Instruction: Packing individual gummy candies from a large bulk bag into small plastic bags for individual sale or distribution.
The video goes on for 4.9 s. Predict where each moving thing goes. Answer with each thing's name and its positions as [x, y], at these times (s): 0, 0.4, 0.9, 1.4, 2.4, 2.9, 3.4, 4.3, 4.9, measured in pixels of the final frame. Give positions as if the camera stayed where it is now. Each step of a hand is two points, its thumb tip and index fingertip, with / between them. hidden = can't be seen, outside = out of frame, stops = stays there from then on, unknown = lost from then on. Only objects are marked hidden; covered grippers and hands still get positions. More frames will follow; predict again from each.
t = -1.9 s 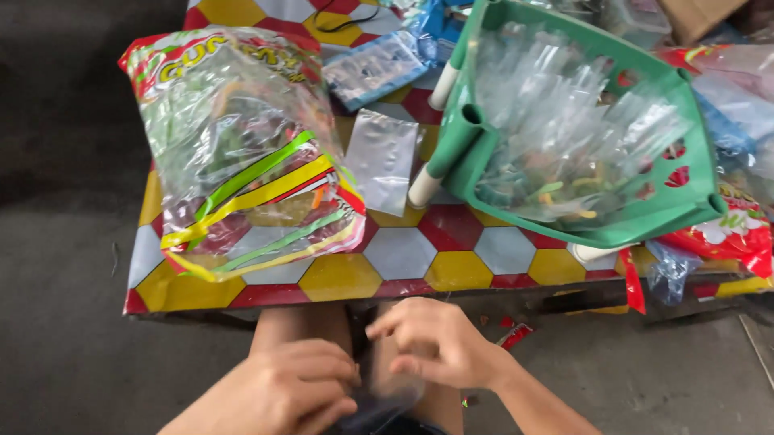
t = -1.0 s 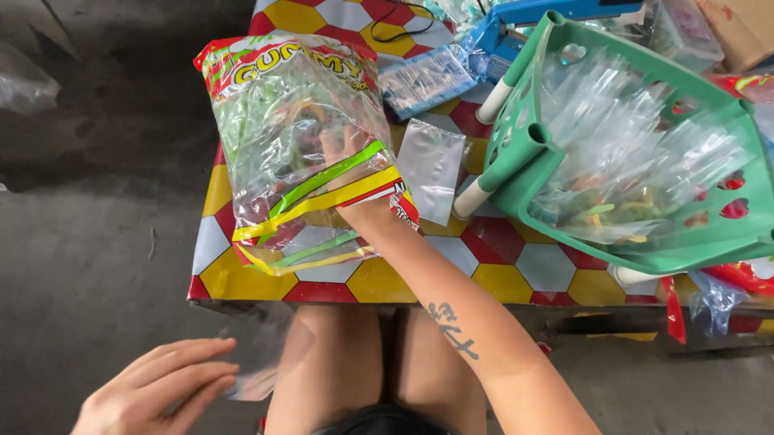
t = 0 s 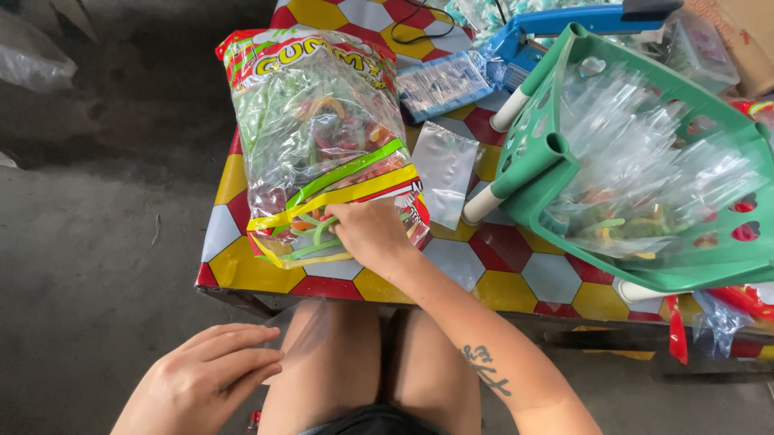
small clear plastic bag: [296, 336] [299, 323] [326, 323] [319, 326] [317, 343] [330, 335] [322, 320] [333, 320] [336, 327]
bunch of green and red gummy worms: [318, 227] [354, 222] [342, 244] [318, 235] [325, 333] [326, 336] [323, 329] [333, 324] [334, 324]
bunch of orange gummy worms: hidden hidden hidden hidden [362, 227] [362, 227] [338, 225] [348, 286] [348, 336]
left hand: [276, 371]/[279, 357] [279, 370]/[280, 353] [325, 354]/[327, 349] [323, 357]/[321, 352] [333, 357]/[335, 352] [334, 373]/[333, 367] [328, 354]/[325, 352] [335, 347]/[338, 344] [343, 351]/[349, 344]
right hand: [331, 226]/[330, 217] [348, 206]/[346, 193] [344, 256]/[339, 256] [332, 234]/[326, 231] [353, 334]/[339, 330] [376, 251]/[355, 232] [344, 204]/[336, 219] [342, 290]/[334, 281] [364, 331]/[341, 329]

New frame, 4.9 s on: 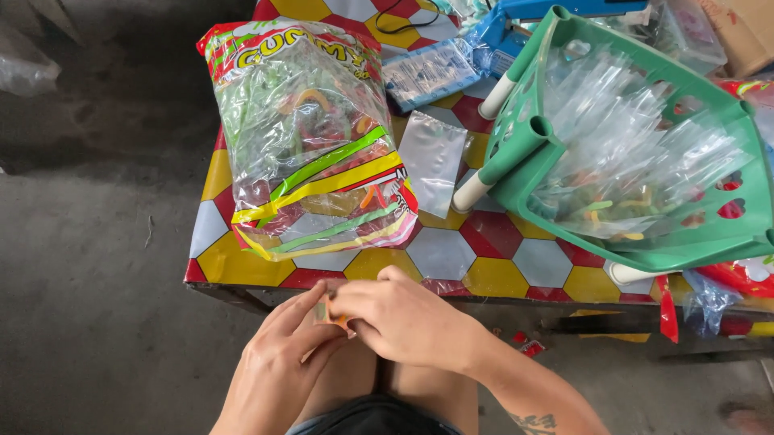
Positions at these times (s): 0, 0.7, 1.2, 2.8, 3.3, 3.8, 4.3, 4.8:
small clear plastic bag: [329, 314] [341, 304] [340, 306] [713, 166] [646, 172] [660, 187] [653, 170] [653, 170]
bunch of orange gummy worms: [341, 323] [339, 306] hidden hidden hidden hidden hidden hidden
orange and red gummy worm: [373, 197] [362, 240] [354, 273] hidden hidden hidden hidden hidden
left hand: [337, 339]/[343, 331] [341, 333]/[336, 332] [358, 323]/[361, 317] unknown
right hand: [357, 317]/[334, 316] [361, 189]/[369, 180] [363, 287]/[364, 268] [723, 162]/[718, 167] [648, 199]/[657, 170] [656, 241]/[650, 248] [598, 223]/[603, 215] [663, 163]/[623, 180]

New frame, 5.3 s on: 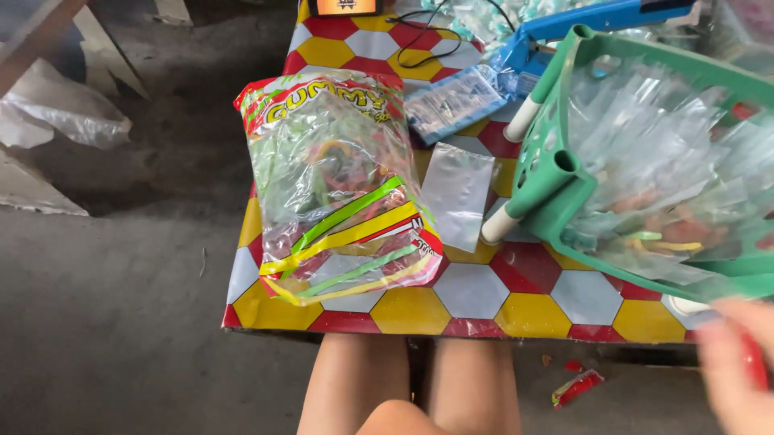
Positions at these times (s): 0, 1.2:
left hand: [430, 169]/[416, 148] [467, 373]/[484, 362]
right hand: [705, 328]/[714, 300] [494, 375]/[500, 372]

